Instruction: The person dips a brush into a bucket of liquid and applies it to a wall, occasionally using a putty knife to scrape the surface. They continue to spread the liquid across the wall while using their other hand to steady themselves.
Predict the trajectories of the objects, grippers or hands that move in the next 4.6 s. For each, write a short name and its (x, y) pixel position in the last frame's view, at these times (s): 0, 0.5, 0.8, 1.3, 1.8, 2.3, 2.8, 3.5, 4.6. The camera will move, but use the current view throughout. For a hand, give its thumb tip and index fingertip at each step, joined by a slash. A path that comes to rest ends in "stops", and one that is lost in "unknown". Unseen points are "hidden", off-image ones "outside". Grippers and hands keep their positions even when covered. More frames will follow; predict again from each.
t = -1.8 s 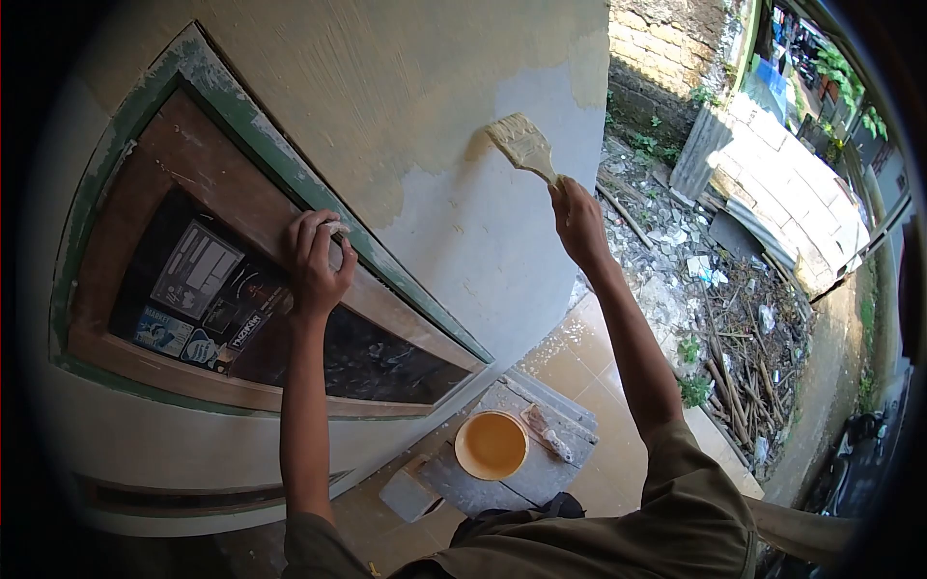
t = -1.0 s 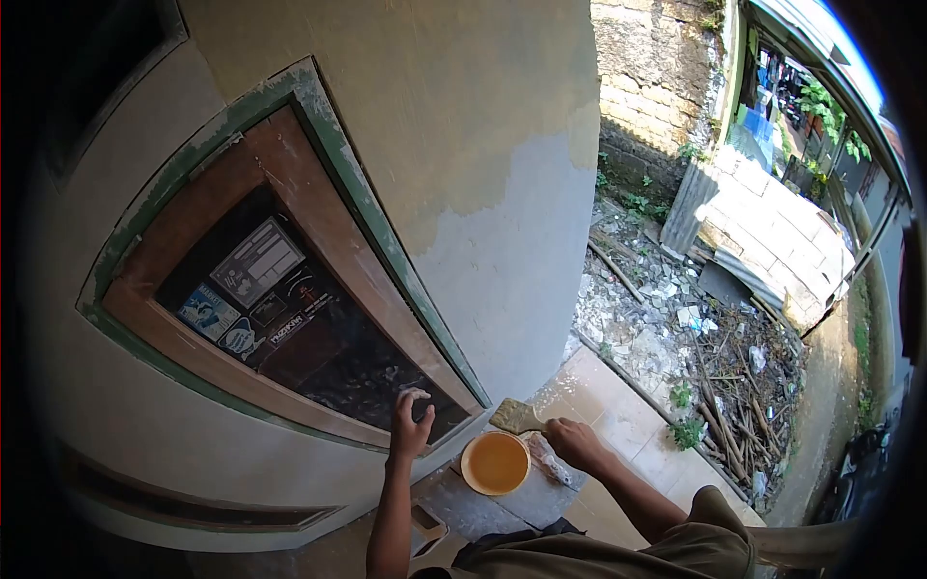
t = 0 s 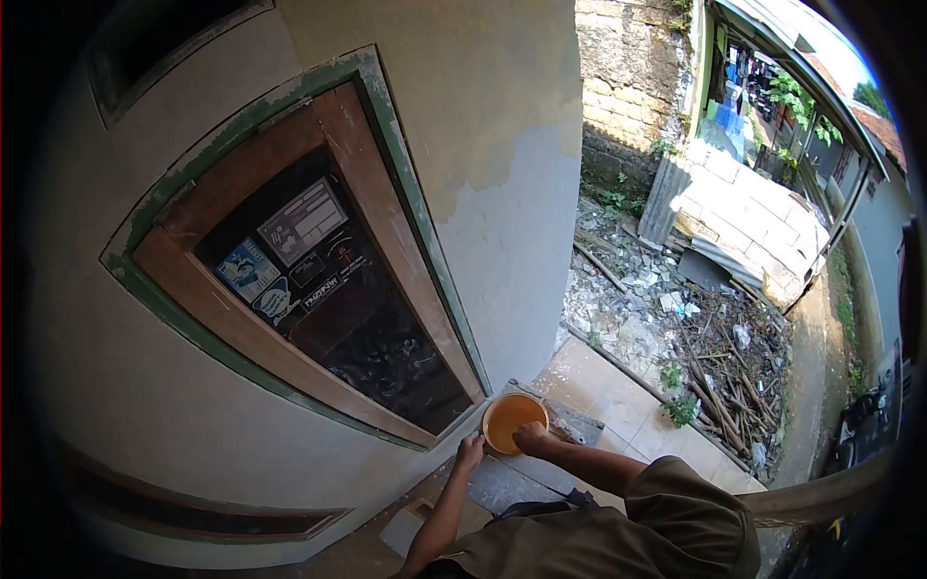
wide paint-covered brush: (517, 433) (520, 435) (520, 415) (538, 432) (546, 430) (551, 431) (552, 406) (549, 14) (523, 18)
left hand: (483, 433)/(481, 432) (483, 435)/(481, 431) (481, 433)/(482, 431) (478, 433)/(478, 428) (475, 434)/(473, 431) (476, 432)/(473, 430) (474, 424)/(467, 423) (419, 180)/(419, 151) (420, 159)/(409, 127)
right hand: (519, 442)/(521, 442) (521, 441)/(523, 442) (536, 426)/(543, 427) (553, 443)/(559, 440) (561, 441)/(567, 435) (568, 440)/(576, 438) (576, 419)/(579, 415) (569, 39)/(571, 49) (540, 40)/(542, 48)

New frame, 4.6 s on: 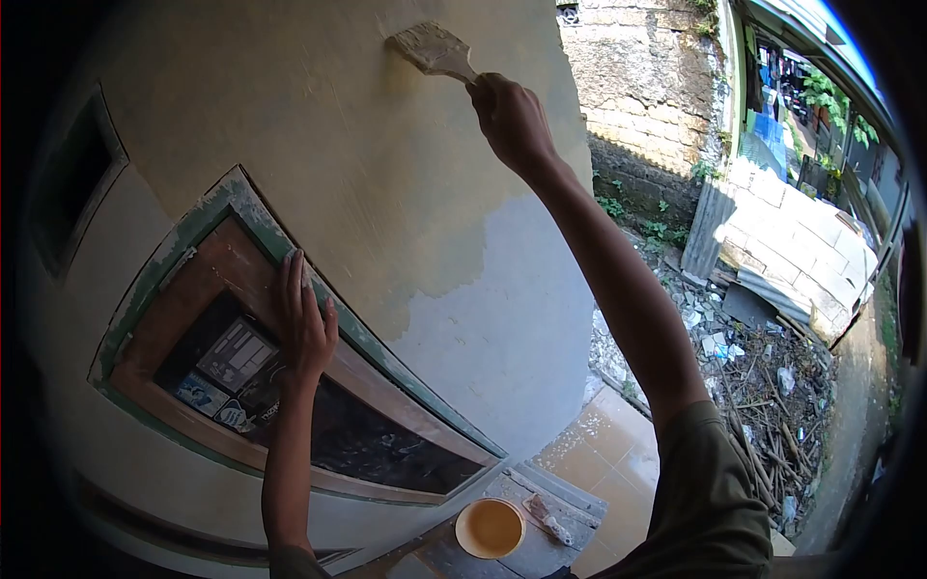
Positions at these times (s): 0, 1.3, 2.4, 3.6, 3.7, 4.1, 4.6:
wide paint-covered brush: (440, 55) (462, 25) (519, 123) (502, 527) (503, 527) (487, 525) (497, 529)
left hand: (326, 296)/(304, 259) (334, 293)/(308, 260) (333, 297)/(313, 279) (456, 544)/(450, 530) stops
right hand: (473, 86)/(483, 97) (491, 53)/(501, 65) (553, 153)/(560, 159) (503, 533)/(506, 532) (505, 533)/(508, 532) (506, 536)/(515, 533) (519, 543)/(524, 539)

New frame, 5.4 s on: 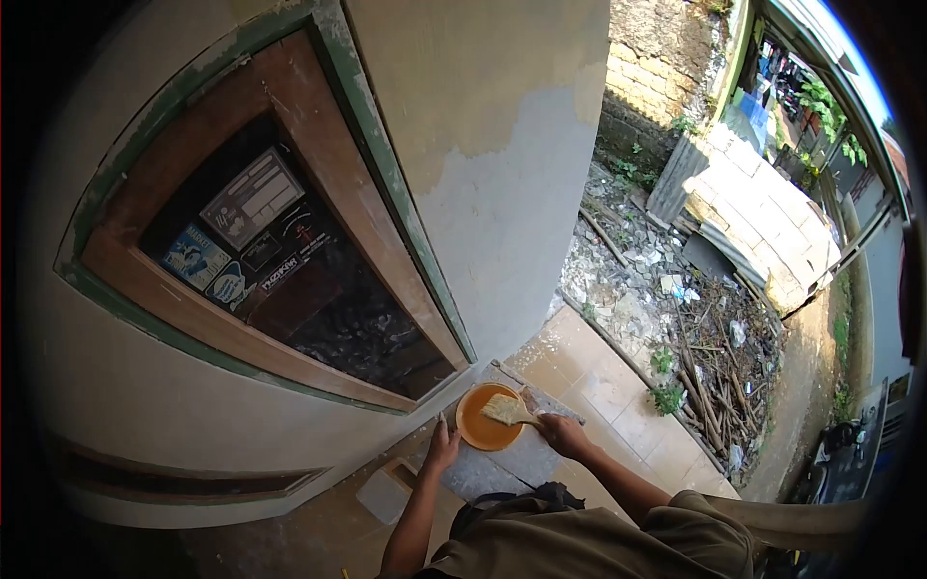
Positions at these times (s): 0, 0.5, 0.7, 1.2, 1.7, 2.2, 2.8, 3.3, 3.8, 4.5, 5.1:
wide paint-covered brush: (511, 413) (615, 116) (599, 6) (566, 19) outside outside outside (570, 19) (573, 44) (578, 43) (585, 49)
left hand: (458, 429)/(441, 413) (435, 283)/(428, 248) (417, 192)/(413, 153) (391, 134)/(378, 96) stops
right hand: (538, 426)/(541, 423) (640, 152)/(639, 160) (626, 40)/(624, 53) (590, 44)/(590, 49) (587, 28)/(588, 35) (582, 5)/(582, 12) (585, 21)/(587, 30) (594, 49)/(595, 54) (598, 68)/(598, 70) (603, 72)/(602, 76) (608, 72)/(608, 76)

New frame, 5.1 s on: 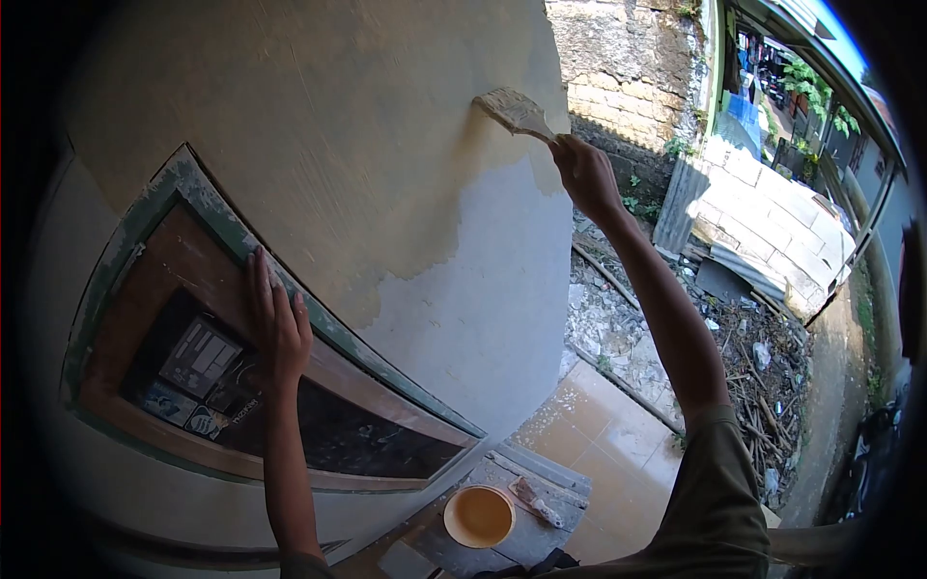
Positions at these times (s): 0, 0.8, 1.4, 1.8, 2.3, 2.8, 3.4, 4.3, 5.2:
wide paint-covered brush: (520, 116) (525, 101) (392, 81) (492, 307) (486, 519) (487, 520) (486, 516) (492, 516) (489, 526)
left hand: (294, 293)/(270, 258) (294, 295)/(270, 260) (288, 299)/(271, 269) (343, 402)/(319, 363) (440, 517)/(431, 504) (441, 514)/(443, 507) (443, 513)/(445, 505) (439, 513)/(444, 503) (435, 518)/(440, 504)
right hand: (553, 141)/(557, 145) (558, 133)/(561, 137) (436, 123)/(447, 129) (529, 352)/(535, 347) (510, 537)/(518, 533) (489, 531)/(494, 531) (484, 526)/(488, 526) (491, 525)/(494, 526) (502, 539)/(513, 541)

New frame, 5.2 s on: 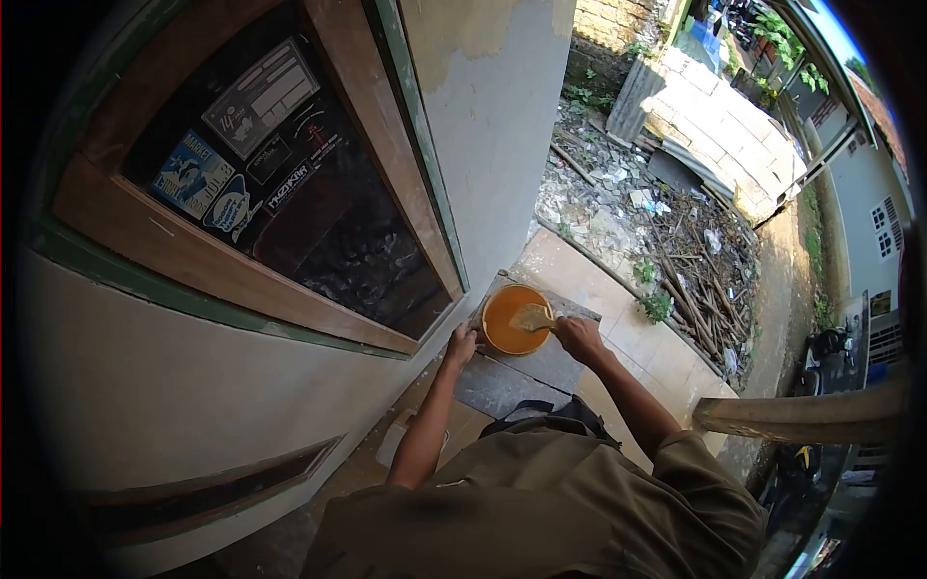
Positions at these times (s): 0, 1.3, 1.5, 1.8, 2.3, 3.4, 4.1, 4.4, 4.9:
wide paint-covered brush: (536, 318) (562, 278) (601, 161) outside outside outside outside outside outside
left hand: (473, 330)/(472, 318) (467, 322)/(462, 317) (470, 247)/(467, 236) (464, 137)/(477, 122) (462, 132)/(471, 117) (539, 71)/(550, 61) (538, 48)/(541, 37) stops
right hand: (553, 330)/(563, 332) (591, 290)/(594, 291) (627, 182)/(624, 181) outside/(643, 7) outside outside outside outside outside

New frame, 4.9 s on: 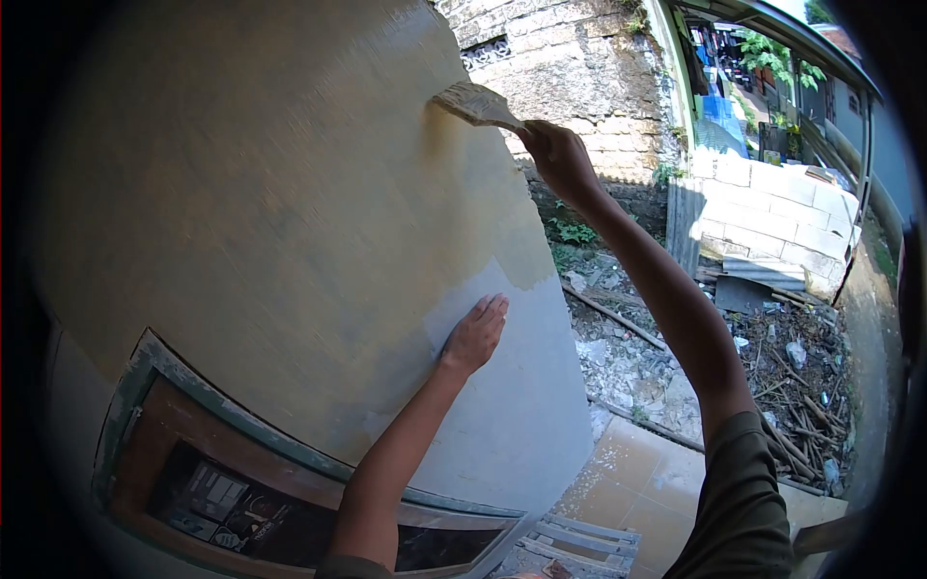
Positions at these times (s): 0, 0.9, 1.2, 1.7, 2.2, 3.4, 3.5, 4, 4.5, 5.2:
wide paint-covered brush: (481, 107) (427, 27) (455, 73) (474, 78) (551, 235) outside outside outside outside outside
left hand: (499, 329)/(500, 311) (499, 331)/(500, 310) (498, 330)/(500, 310) (498, 329)/(499, 312) (502, 420)/(513, 402) outside stops
right hand: (516, 128)/(521, 134) (469, 51)/(476, 66) (494, 101)/(501, 112) (513, 107)/(521, 117) (583, 259)/(589, 265) outside outside outside outside outside

